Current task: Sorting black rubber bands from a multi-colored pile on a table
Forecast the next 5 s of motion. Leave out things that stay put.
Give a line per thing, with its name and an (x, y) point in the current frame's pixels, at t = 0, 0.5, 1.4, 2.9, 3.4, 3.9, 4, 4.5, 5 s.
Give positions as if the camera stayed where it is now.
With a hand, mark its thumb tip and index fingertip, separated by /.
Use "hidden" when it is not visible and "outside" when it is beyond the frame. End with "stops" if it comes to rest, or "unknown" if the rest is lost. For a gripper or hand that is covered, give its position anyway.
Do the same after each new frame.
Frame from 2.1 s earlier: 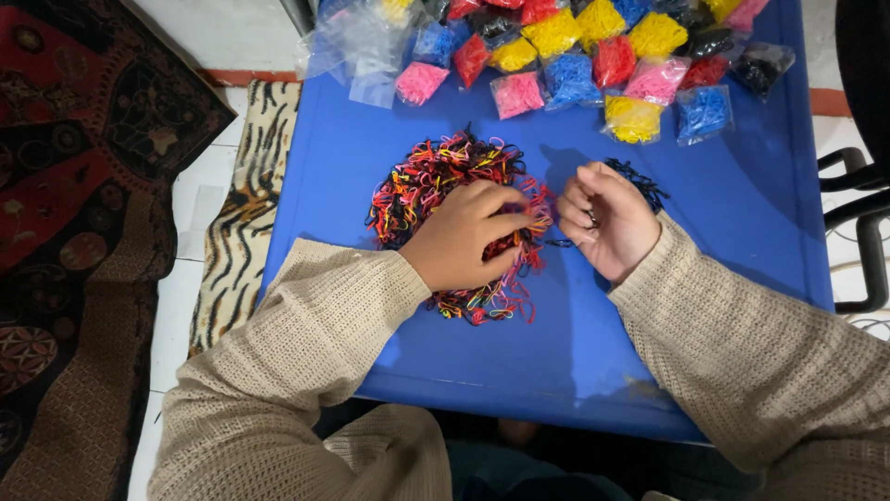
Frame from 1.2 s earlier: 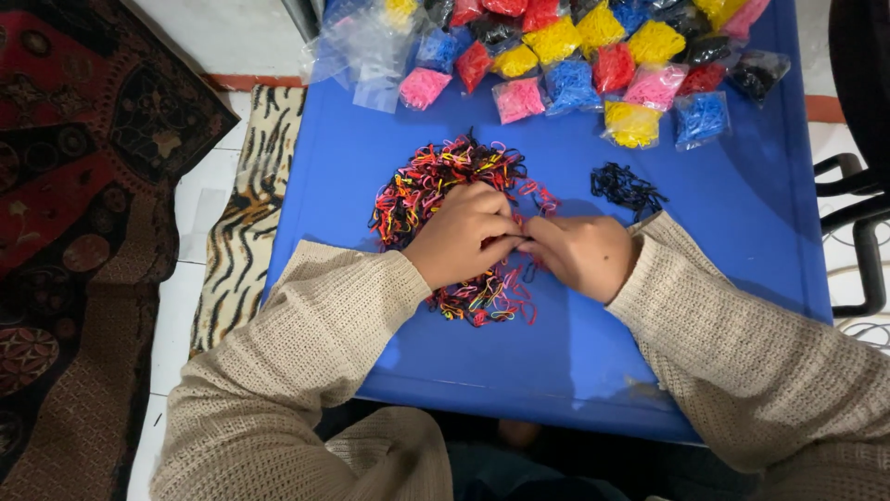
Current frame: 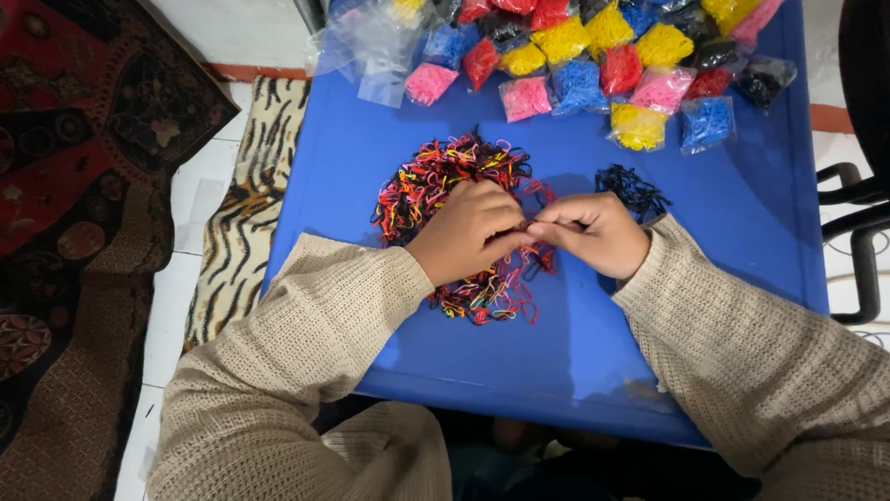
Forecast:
handful of black rubber bands: (578, 225) (597, 210) (591, 234) (584, 221) (573, 235) (607, 216) (608, 211) (597, 214) (586, 217)
left hand: (529, 238)/(518, 230) (540, 285)/(561, 265) (520, 233)/(533, 230) (530, 240)/(524, 240) (528, 241)/(529, 237) (519, 240)/(532, 240) (521, 245)/(532, 238) (538, 260)/(544, 214) (521, 228)/(542, 206)
right hand: (529, 229)/(532, 239) (580, 177)/(575, 187) (572, 248)/(573, 228) (558, 219)/(563, 237) (541, 241)/(539, 239) (590, 190)/(581, 193) (604, 181)/(591, 186) (580, 188)/(585, 206) (559, 219)/(551, 205)

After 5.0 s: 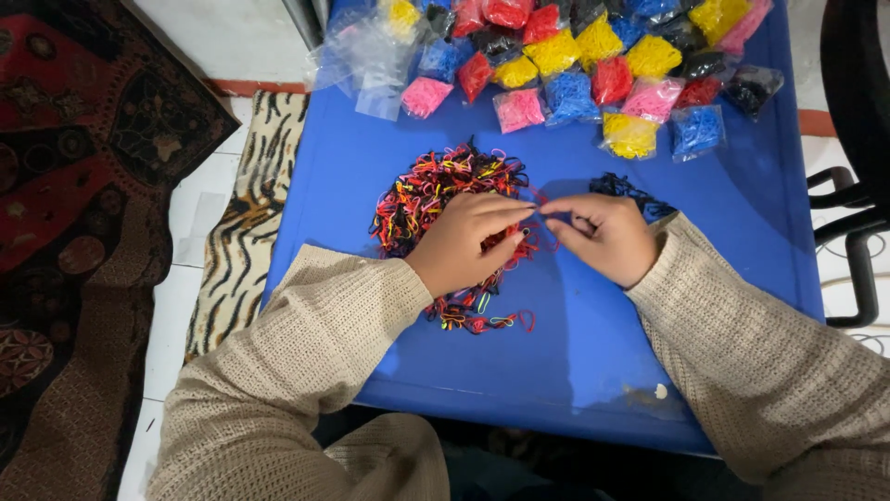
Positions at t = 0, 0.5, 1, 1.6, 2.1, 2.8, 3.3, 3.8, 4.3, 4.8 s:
handful of black rubber bands: (580, 223) (581, 226) (583, 228) (600, 220) (575, 244) (595, 222) (580, 235) (578, 236) (596, 225) (600, 215)
left hand: (515, 234)/(536, 213) (509, 225)/(535, 220) (520, 232)/(536, 216) (525, 243)/(527, 238) (526, 236)/(534, 236) (524, 244)/(523, 232) (518, 235)/(521, 231) (524, 239)/(527, 237) (516, 231)/(529, 214) (523, 242)/(520, 198)
right hand: (553, 225)/(544, 211) (541, 237)/(542, 215) (544, 232)/(545, 221) (584, 198)/(575, 193) (533, 259)/(537, 245) (592, 205)/(577, 204) (538, 242)/(537, 226) (542, 241)/(541, 236) (573, 195)/(568, 198) (600, 184)/(598, 197)

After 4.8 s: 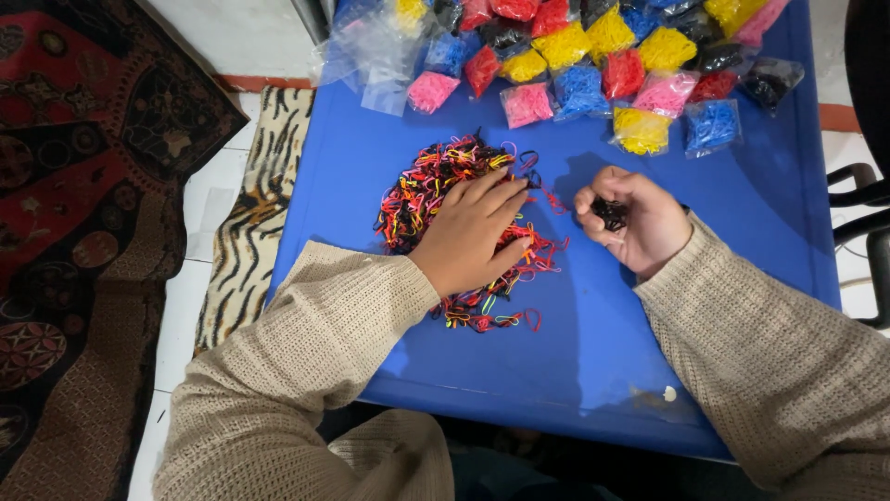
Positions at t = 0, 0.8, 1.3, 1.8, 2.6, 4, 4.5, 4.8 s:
handful of black rubber bands: (609, 213) (597, 222) (591, 228) (610, 210) (614, 214) (594, 214) (607, 213) (597, 207)
left hand: (529, 240)/(527, 195) (523, 258)/(547, 237) (518, 227)/(536, 211) (513, 195)/(522, 189) (533, 189)/(528, 188) (552, 215)/(545, 212) (559, 209)/(538, 200) (557, 213)/(542, 208)
right hand: (609, 181)/(608, 194) (542, 239)/(545, 221) (555, 223)/(558, 227) (608, 181)/(602, 194) (601, 176)/(598, 201) (559, 221)/(562, 214) (593, 188)/(590, 189) (562, 217)/(564, 206)

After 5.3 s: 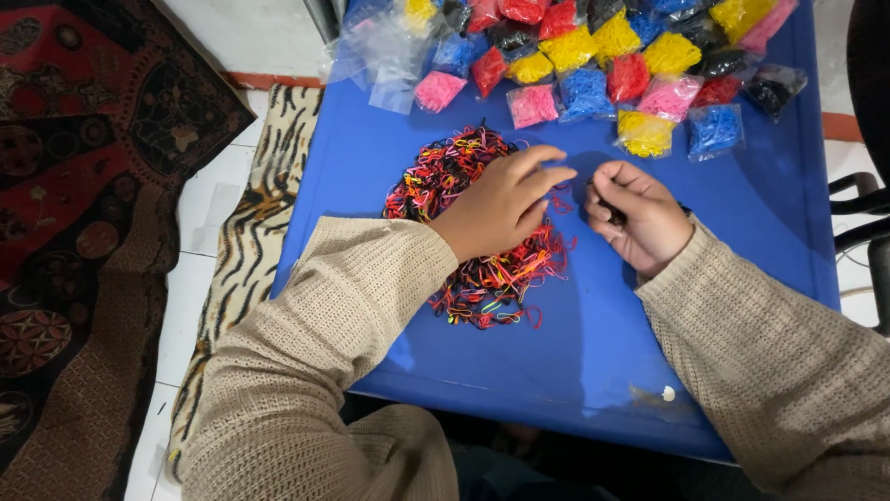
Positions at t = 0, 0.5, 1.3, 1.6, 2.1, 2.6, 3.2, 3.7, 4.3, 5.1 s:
pile of multi-colored rubber bands: (469, 221) (469, 221) (469, 221) (469, 221) (469, 221) (469, 221) (469, 221) (465, 228) (464, 232) (484, 242)
handful of black rubber bands: (615, 214) (617, 211) (610, 227) (710, 159) (649, 185) hidden hidden hidden hidden hidden
left hand: (544, 199)/(573, 173) (550, 201)/(556, 190) (559, 220)/(576, 197) (556, 220)/(576, 193) (554, 219)/(575, 190) (553, 216)/(573, 187) (517, 151)/(526, 134) (441, 139)/(446, 127) (430, 286)/(449, 159) (471, 209)/(508, 202)
right hand: (598, 177)/(594, 181) (626, 183)/(612, 188) (594, 201)/(595, 203) (676, 160)/(689, 157) (690, 184)/(672, 154) (645, 214)/(675, 167) (654, 197)/(653, 176) (503, 331)/(495, 280) (510, 250)/(546, 190) (514, 258)/(538, 191)

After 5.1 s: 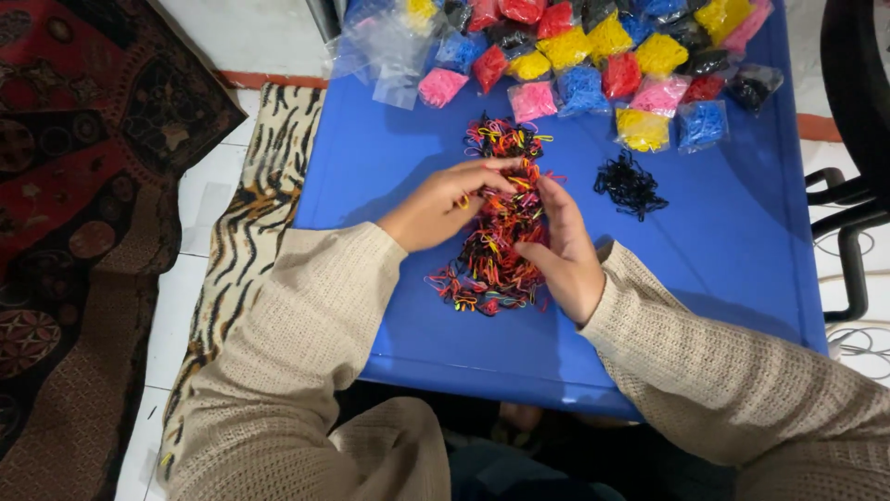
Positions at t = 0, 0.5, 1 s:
left hand: (480, 196)/(517, 189) (501, 209)/(519, 140) (466, 253)/(501, 221)
right hand: (520, 244)/(543, 179) (551, 244)/(542, 187) (560, 224)/(539, 201)

